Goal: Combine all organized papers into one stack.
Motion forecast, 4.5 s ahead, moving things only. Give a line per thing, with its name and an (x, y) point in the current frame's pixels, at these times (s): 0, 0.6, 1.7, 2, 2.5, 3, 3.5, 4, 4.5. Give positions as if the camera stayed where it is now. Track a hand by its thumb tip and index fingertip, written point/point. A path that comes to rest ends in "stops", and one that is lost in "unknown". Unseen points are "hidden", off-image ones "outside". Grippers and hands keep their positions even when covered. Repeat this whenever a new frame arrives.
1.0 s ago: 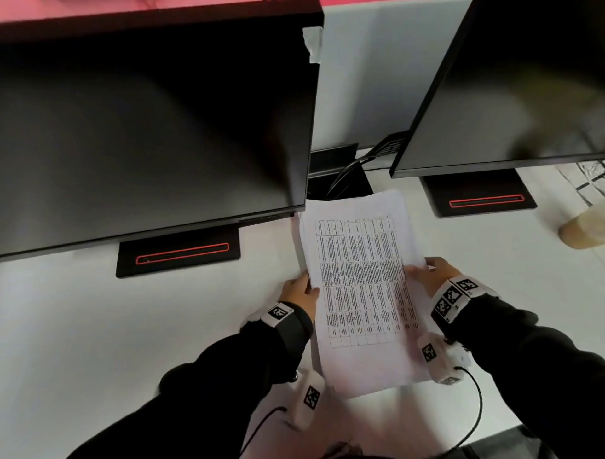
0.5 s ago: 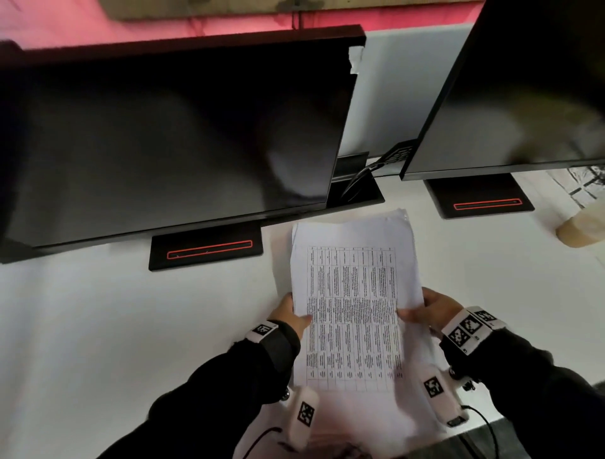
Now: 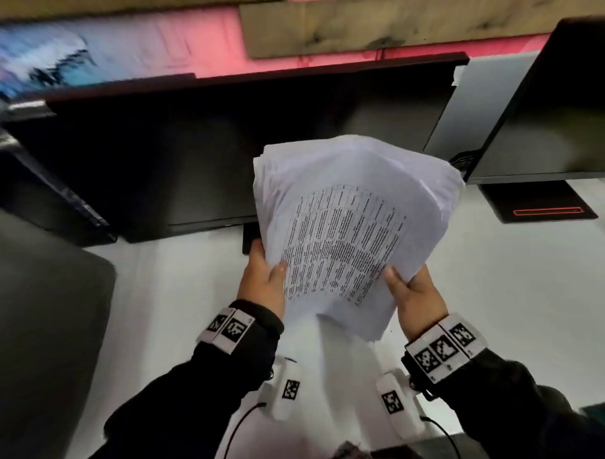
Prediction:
stack of printed white papers: (345, 237) (259, 284) (242, 297) (242, 318) (226, 314) (232, 316) (231, 305) (222, 347) (192, 323)
left hand: (283, 259)/(279, 234) (206, 289)/(199, 269) (159, 303)/(144, 290) (162, 327)/(156, 321) (156, 324)/(151, 326) (150, 330)/(160, 335) (177, 319)/(156, 303) (173, 402)/(176, 395) (136, 371)/(138, 364)
right hand: (388, 266)/(392, 243) (300, 284)/(311, 267) (316, 306)/(324, 289) (300, 323)/(318, 295) (303, 308)/(285, 274) (243, 305)/(216, 280) (272, 276)/(278, 272) (257, 322)/(276, 325) (253, 357)/(249, 318)

